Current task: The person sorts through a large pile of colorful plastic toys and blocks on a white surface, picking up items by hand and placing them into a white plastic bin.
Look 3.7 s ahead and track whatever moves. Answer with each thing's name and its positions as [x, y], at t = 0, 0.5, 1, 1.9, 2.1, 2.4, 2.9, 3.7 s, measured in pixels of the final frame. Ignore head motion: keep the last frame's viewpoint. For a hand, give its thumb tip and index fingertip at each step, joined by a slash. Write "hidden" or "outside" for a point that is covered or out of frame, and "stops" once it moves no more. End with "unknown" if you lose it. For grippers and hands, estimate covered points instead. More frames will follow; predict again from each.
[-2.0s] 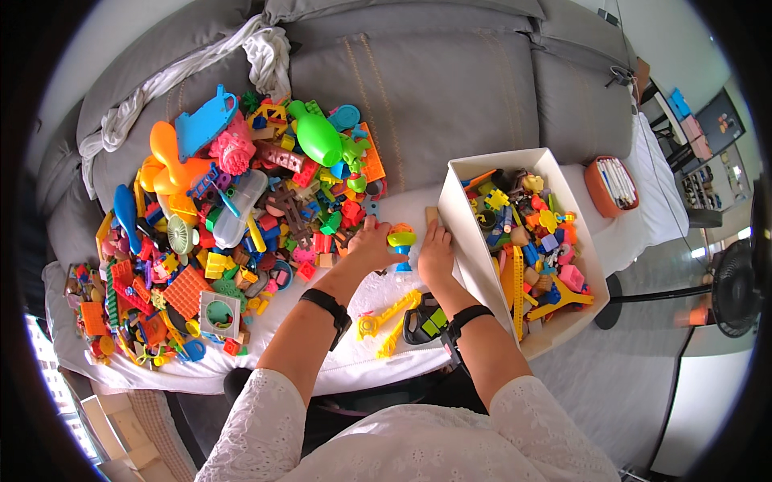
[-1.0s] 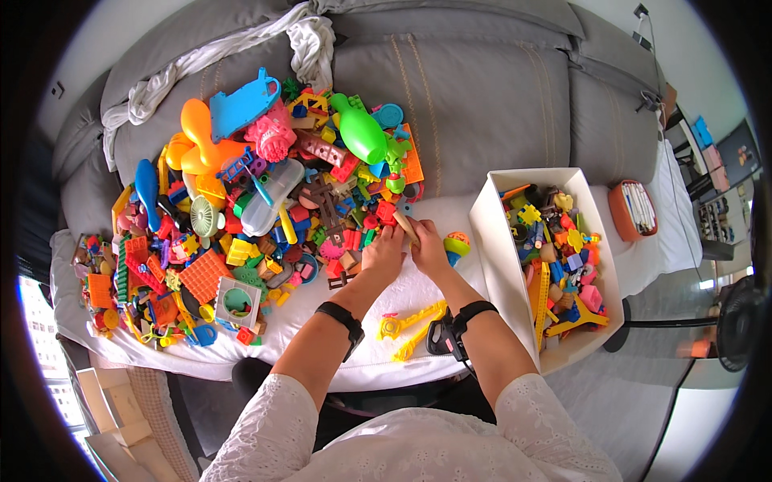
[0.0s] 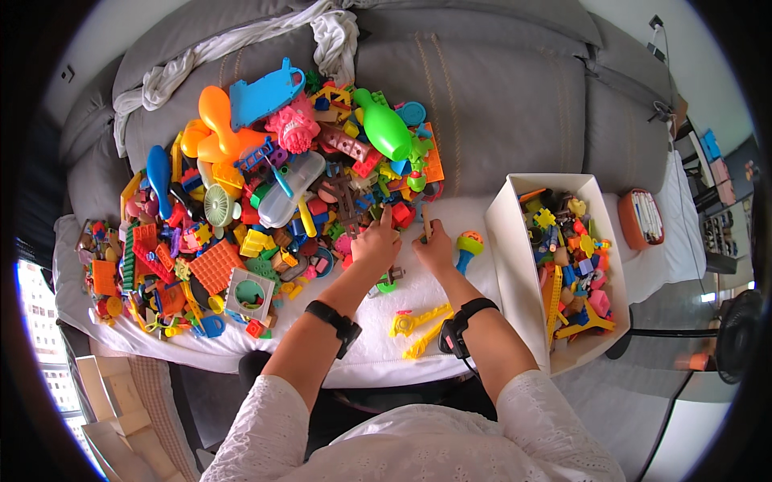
flat wooden plank: [427, 224] [426, 241] [423, 244] [578, 221] stops
brown fence piece with green brick: [387, 283] [387, 283] [387, 283] [387, 283] [387, 283] [378, 298] [389, 280] [400, 265]
left hand: [396, 242]/[385, 206] [394, 261]/[387, 237] [401, 261]/[388, 239] [511, 238]/[503, 208] [441, 273]/[445, 249] [358, 306]/[356, 281] [362, 320]/[349, 281] [376, 300]/[370, 275]
right hand: [415, 236]/[421, 232] [412, 258]/[418, 257] [412, 261]/[417, 259] [558, 238]/[557, 223] [473, 263]/[469, 246] [382, 300]/[387, 269] [397, 282]/[391, 264] [394, 276]/[397, 274]

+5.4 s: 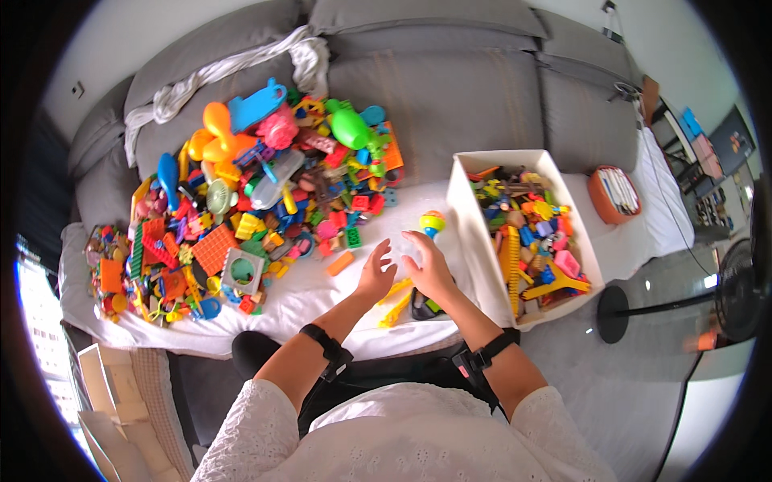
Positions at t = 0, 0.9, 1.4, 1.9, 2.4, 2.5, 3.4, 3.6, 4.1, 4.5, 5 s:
orange rectangular block: [340, 263] [352, 263] [345, 263] [334, 272] [333, 263] [358, 255] [510, 181] stops
green square brick: [352, 237] [361, 237] [367, 247] [350, 242] [385, 245] [396, 260] [535, 212] stops
red square brick: [359, 202] [359, 202] [359, 202] [359, 202] [359, 202] [359, 202] [359, 202] [359, 202] [350, 238] [341, 246] [332, 258]
red curved brick: [376, 204] [376, 204] [376, 204] [376, 204] [376, 204] [376, 204] [376, 204] [376, 204] [343, 221] [341, 233] [340, 238]
left hand: [392, 270]/[383, 243] [354, 273]/[341, 239] [355, 274]/[341, 237] [346, 282]/[327, 250] [336, 253]/[337, 249] [361, 249]/[361, 252] [374, 271]/[367, 246] [347, 270]/[335, 238] [359, 264]/[356, 232] [359, 265]/[354, 241] [349, 270]/[342, 254]
right hand: [402, 261]/[405, 235] [359, 245]/[367, 224] [364, 248]/[367, 241] [348, 248]/[350, 234] [366, 245]/[372, 245] [387, 239]/[392, 238] [389, 250]/[395, 227] [372, 235]/[392, 207] [359, 249]/[362, 222] [368, 261]/[364, 241] [358, 252]/[358, 246]

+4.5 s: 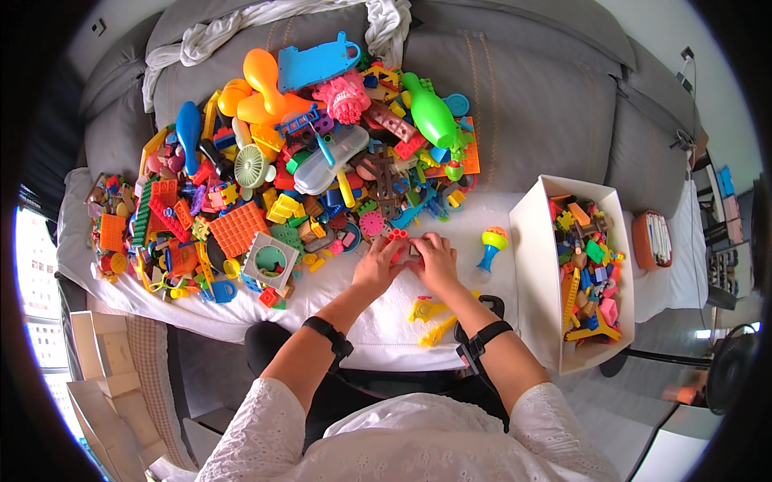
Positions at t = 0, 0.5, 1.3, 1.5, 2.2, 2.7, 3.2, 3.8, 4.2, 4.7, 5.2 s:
red square brick: [397, 253] [382, 261] [583, 254] [574, 267] hidden hidden hidden hidden hidden hidden hidden
brown fence piece: [384, 177] [384, 177] hidden hidden [392, 189] [412, 243] [421, 235] [436, 232] [417, 243] [433, 260] [607, 305]
brown fence piece: hidden hidden hidden hidden hidden [383, 238] [394, 237] [386, 244] [394, 252] [376, 250] [558, 277]
pink round gear: [372, 223] [372, 223] [372, 223] [372, 223] [372, 223] [372, 223] [372, 223] [372, 223] [382, 292] [384, 289] [617, 339]
left hand: [403, 267]/[402, 240] [390, 270]/[384, 251] [555, 260]/[547, 233] [499, 281]/[503, 253] [391, 204]/[381, 198] [376, 253]/[376, 245] [396, 260]/[385, 231] [388, 261]/[374, 244] [395, 280]/[382, 256] [388, 267]/[380, 259] [568, 296]/[563, 267]
right hand: [411, 262]/[412, 241] [403, 251]/[404, 244] [576, 288]/[583, 268] [551, 291]/[562, 273] [404, 195]/[405, 190] [432, 250]/[436, 243] [407, 249]/[428, 229] [422, 242]/[445, 220] [414, 261]/[424, 242] [415, 260]/[418, 255] [582, 300]/[588, 298]

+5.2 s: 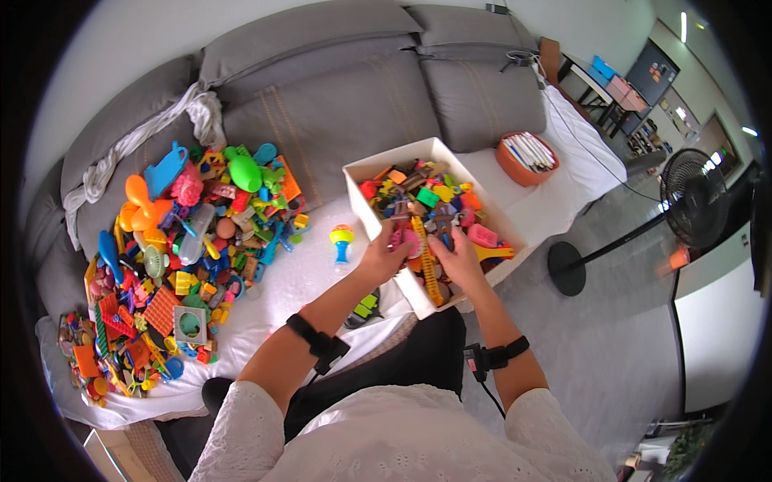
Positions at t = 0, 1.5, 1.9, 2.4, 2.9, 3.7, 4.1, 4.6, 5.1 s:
tan block with blue plate: hidden [276, 278] [287, 297] [287, 295] [286, 292] [286, 277] [429, 230] [443, 236] [443, 236]
handful of small pink and grey blocks: hidden hidden hidden hidden [247, 300] [260, 296] [400, 227] hidden hidden
left hand: [413, 244]/[403, 225] [276, 309]/[270, 294] [278, 318]/[281, 306] [280, 317]/[277, 308] [247, 300]/[245, 300] [263, 294]/[267, 299] [395, 224]/[388, 210] [313, 291]/[308, 275] [281, 281]/[266, 260]
right hand: [430, 240]/[441, 236] [286, 297]/[275, 284] [292, 306]/[281, 284] [287, 303]/[283, 282] [287, 300]/[284, 281] [278, 284]/[284, 282] [419, 242]/[438, 214] [325, 291]/[316, 262] [295, 260]/[298, 229]

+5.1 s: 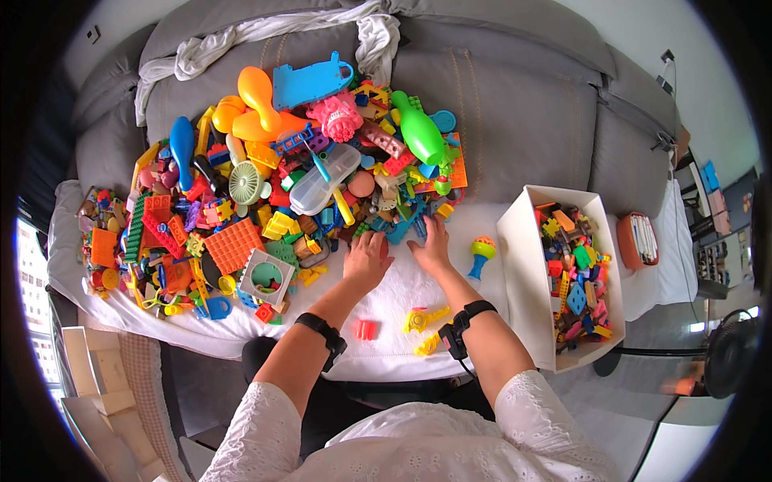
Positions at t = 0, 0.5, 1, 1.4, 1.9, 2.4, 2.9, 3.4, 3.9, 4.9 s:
dark blue plastic pieces: [420, 228] [409, 249] [403, 254] [401, 257] [403, 261] [402, 258] [393, 269] [409, 272] [424, 264] hidden
reddish oval toy piece: [384, 247] [392, 258] [388, 261] [384, 263] [380, 266] [380, 266] [382, 269] [385, 272] [388, 275] hidden
clear plastic container: [324, 178] [324, 178] [324, 178] [324, 178] [324, 178] [324, 178] [335, 225] [340, 266] stops
left hand: [389, 261]/[383, 232] [386, 265]/[386, 256] [380, 267]/[378, 251] [387, 271]/[386, 260] [368, 257]/[362, 233] [375, 260]/[361, 244] [386, 284]/[377, 249] [388, 273]/[390, 260] [390, 257]/[393, 259] [498, 301]/[502, 287]
right hand: [409, 242]/[427, 212] [409, 256]/[414, 222] [405, 276]/[409, 240] [402, 271]/[410, 240] [393, 265]/[404, 228] [393, 278]/[404, 249] [395, 282]/[391, 260] [403, 282]/[405, 265] [411, 273]/[414, 271] [521, 297]/[526, 287]

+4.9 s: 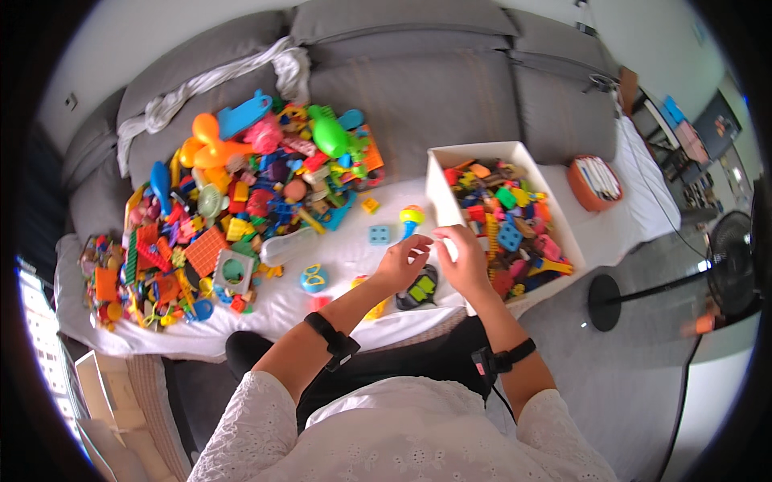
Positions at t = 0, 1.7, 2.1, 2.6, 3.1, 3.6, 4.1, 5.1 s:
green bowling pin: [329, 134] [332, 197] [367, 201] [392, 185] [389, 200] stops
blue toy house panel: [337, 211] [369, 238] [360, 255] [372, 257] stops
chunky red brick: hidden [339, 224] [339, 224] [353, 217] [352, 228] [350, 216] [417, 226] hidden
left hand: [427, 256]/[429, 243] [339, 263]/[334, 243] [344, 252]/[340, 233] [342, 238]/[340, 212] [344, 251]/[342, 229] [329, 230]/[320, 225] [381, 214]/[385, 219] [464, 262]/[468, 254]
right hand: [439, 243]/[440, 232] [375, 243]/[383, 234] [366, 253]/[364, 227] [378, 237]/[373, 218] [372, 239]/[360, 234] [356, 239]/[352, 224] [394, 242]/[404, 239] [488, 253]/[492, 232]

